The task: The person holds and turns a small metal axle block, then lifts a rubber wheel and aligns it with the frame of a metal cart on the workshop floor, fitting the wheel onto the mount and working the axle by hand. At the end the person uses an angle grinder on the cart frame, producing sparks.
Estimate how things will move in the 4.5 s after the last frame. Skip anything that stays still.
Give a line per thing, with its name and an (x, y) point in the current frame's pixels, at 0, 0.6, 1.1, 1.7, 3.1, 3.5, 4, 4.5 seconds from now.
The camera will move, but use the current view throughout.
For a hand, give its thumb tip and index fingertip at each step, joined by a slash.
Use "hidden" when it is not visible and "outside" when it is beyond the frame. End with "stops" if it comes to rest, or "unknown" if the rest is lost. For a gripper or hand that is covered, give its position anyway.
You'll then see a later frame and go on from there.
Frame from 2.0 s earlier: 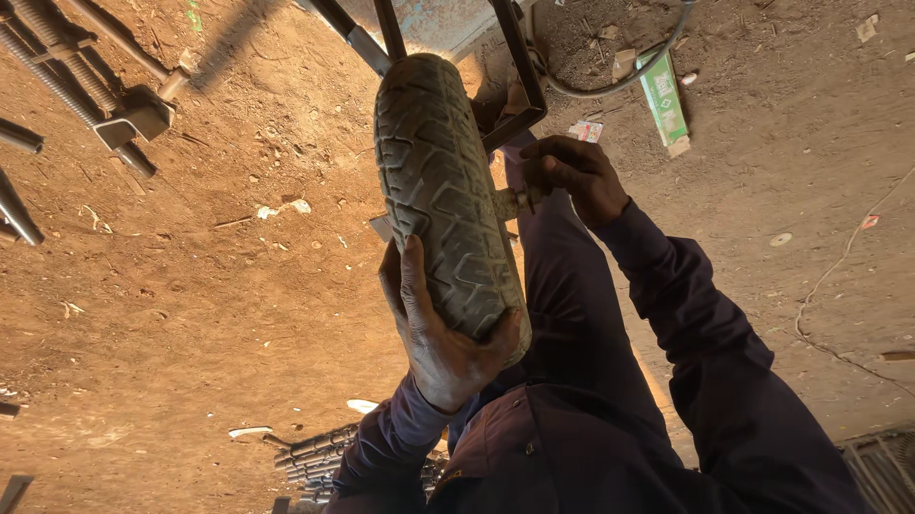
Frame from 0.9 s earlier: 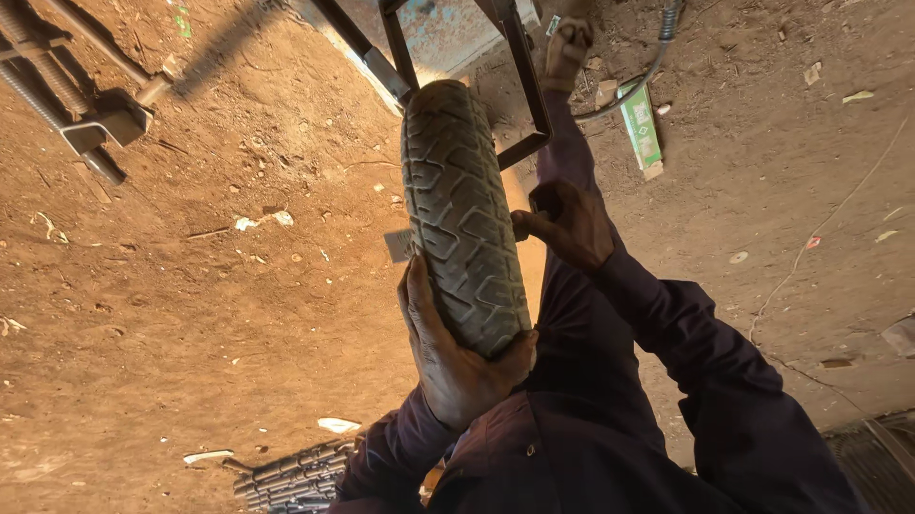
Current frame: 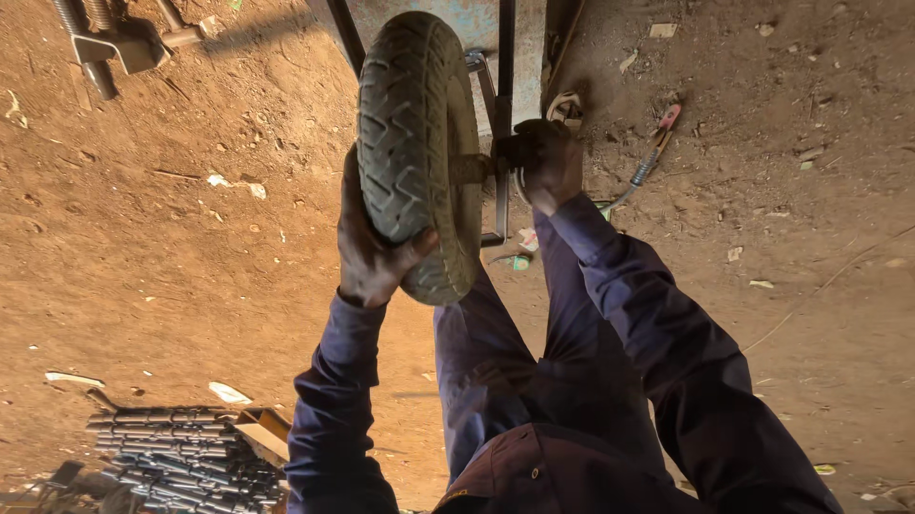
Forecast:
rubber wheel with axle and mounting blocks: (419, 154) (425, 120) (425, 133) (444, 149) (452, 143) (454, 143) (462, 146) (465, 140)
left hand: (435, 233)/(354, 143) (433, 144)/(375, 84) (432, 137)/(382, 94) (389, 150)/(392, 146) (388, 144)/(395, 136) (386, 141)/(394, 141) (395, 147)/(398, 139) (396, 141)/(407, 142)
right hand: (528, 139)/(513, 130) (506, 118)/(522, 107) (502, 120)/(495, 113) (501, 127)/(495, 129) (496, 123)/(490, 118) (488, 116)/(487, 116) (496, 127)/(497, 126) (484, 125)/(496, 126)

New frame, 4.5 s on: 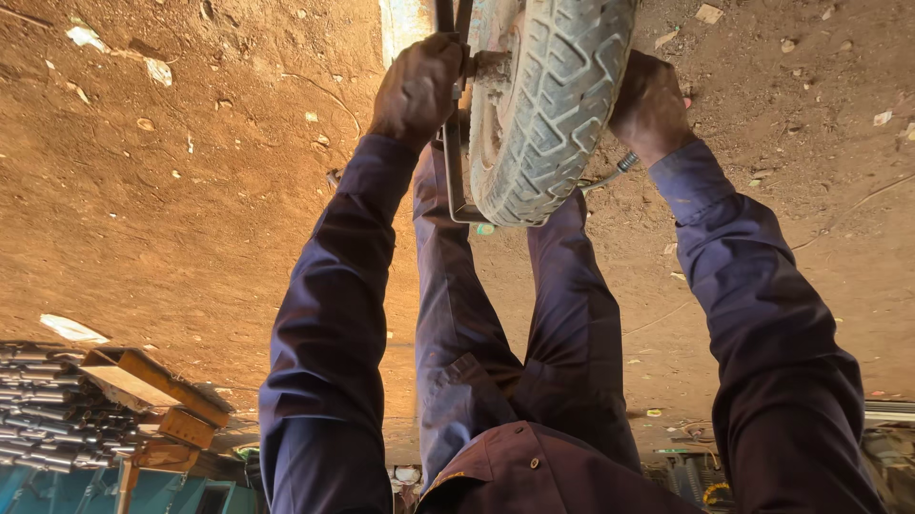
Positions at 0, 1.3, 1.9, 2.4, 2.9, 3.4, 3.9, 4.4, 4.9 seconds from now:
rubber wheel with axle and mounting blocks: (548, 89) (543, 30) (546, 40) (500, 68) (559, 91) (561, 90) (560, 102) (546, 116) (555, 123)
left hand: (446, 62)/(455, 67) (529, 175)/(456, 84) (495, 167)/(425, 105) (395, 55)/(380, 36) (450, 35)/(446, 60) (454, 44)/(458, 70) (457, 44)/(453, 71) (464, 48)/(469, 69) (466, 47)/(464, 78)
right hand: (590, 77)/(599, 81) (609, 66)/(601, 78) (625, 65)/(624, 81) (637, 72)/(624, 65) (604, 86)/(605, 90) (606, 88)/(612, 90) (608, 87)/(611, 91) (621, 88)/(607, 88) (633, 68)/(615, 92)

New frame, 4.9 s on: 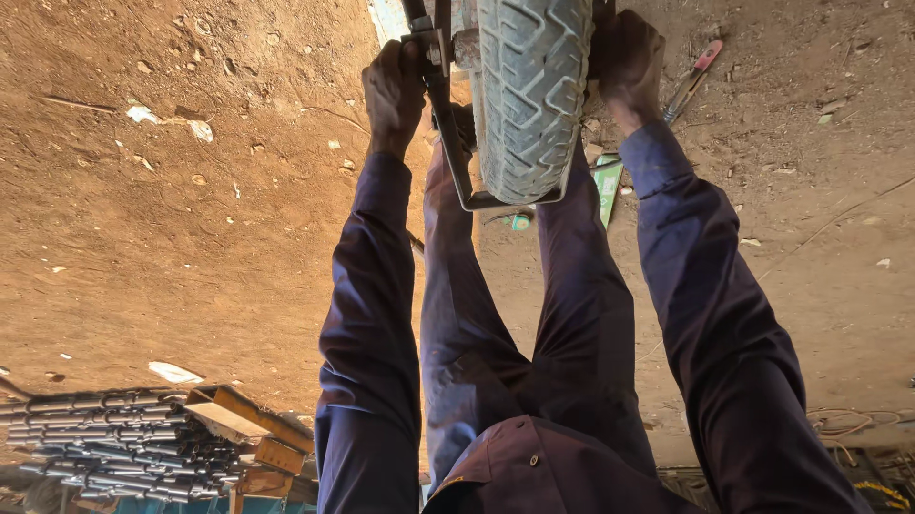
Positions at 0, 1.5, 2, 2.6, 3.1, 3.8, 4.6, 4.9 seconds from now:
rubber wheel with axle and mounting blocks: (532, 79) (516, 68) (514, 58) (518, 65) (532, 70) (542, 63) (518, 71) (522, 69)
right hand: outside/(595, 32) (614, 25)/(600, 39) (616, 8)/(602, 21) (615, 26)/(603, 31) (616, 15)/(610, 33) (617, 8)/(609, 25) (613, 16)/(597, 12) (619, 18)/(600, 11)

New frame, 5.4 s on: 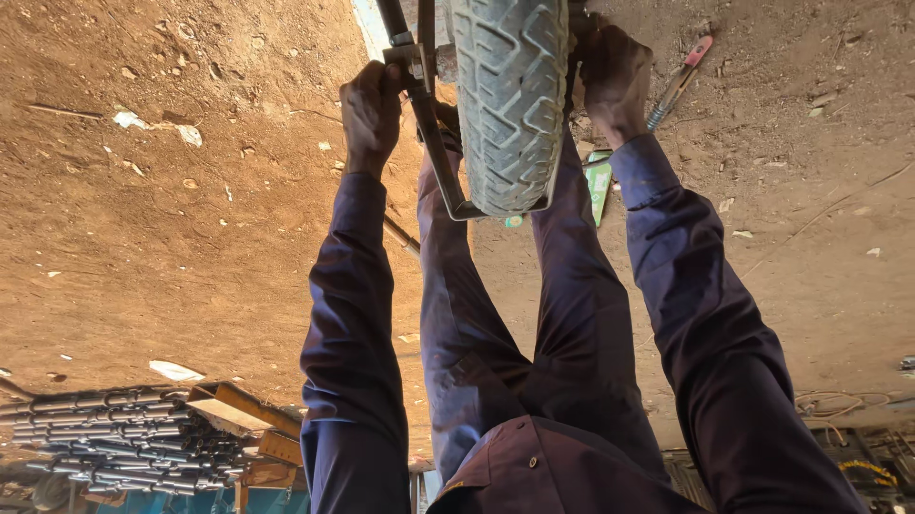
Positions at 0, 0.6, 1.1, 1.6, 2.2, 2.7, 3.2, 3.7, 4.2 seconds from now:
rubber wheel with axle and mounting blocks: (510, 86) (509, 89) (514, 91) (522, 93) (504, 76) (509, 76) (518, 95) (499, 94) (478, 83)
left hand: (398, 46)/(392, 85) (397, 45)/(393, 89) (399, 25)/(394, 72) (399, 55)/(402, 95) (393, 45)/(397, 86) (393, 36)/(396, 82) (397, 39)/(406, 82) (388, 38)/(389, 84) (386, 35)/(390, 79)
right hand: (595, 33)/(575, 38) (593, 30)/(584, 49) (592, 37)/(585, 56) (581, 25)/(588, 42) (592, 31)/(585, 53) (583, 19)/(576, 40) (586, 19)/(579, 37) (570, 13)/(557, 13) (584, 5)/(561, 18)

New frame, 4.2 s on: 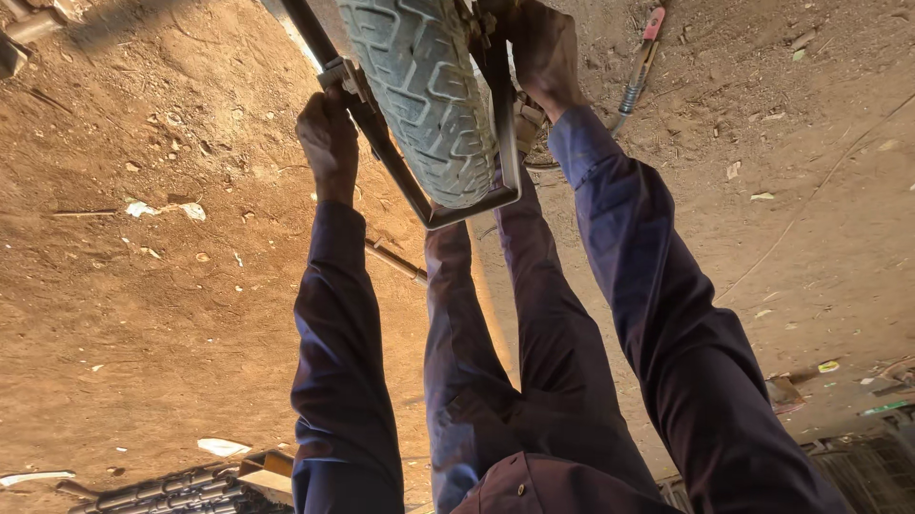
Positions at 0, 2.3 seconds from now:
rubber wheel with axle and mounting blocks: (423, 86) (434, 103)
left hand: (326, 62)/(341, 103) (312, 58)/(307, 34)

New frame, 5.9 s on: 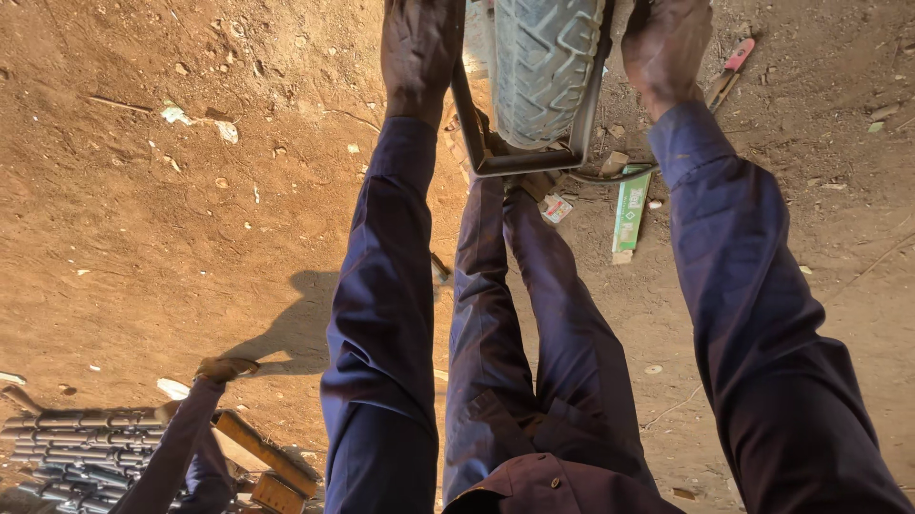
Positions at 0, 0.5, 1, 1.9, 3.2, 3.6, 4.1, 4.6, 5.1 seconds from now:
rubber wheel with axle and mounting blocks: hidden (530, 51) (515, 29) outside outside outside outside outside outside
red-tipped welding electrode holder: (728, 76) (728, 76) (728, 76) (728, 76) hidden (712, 96) outside outside outside

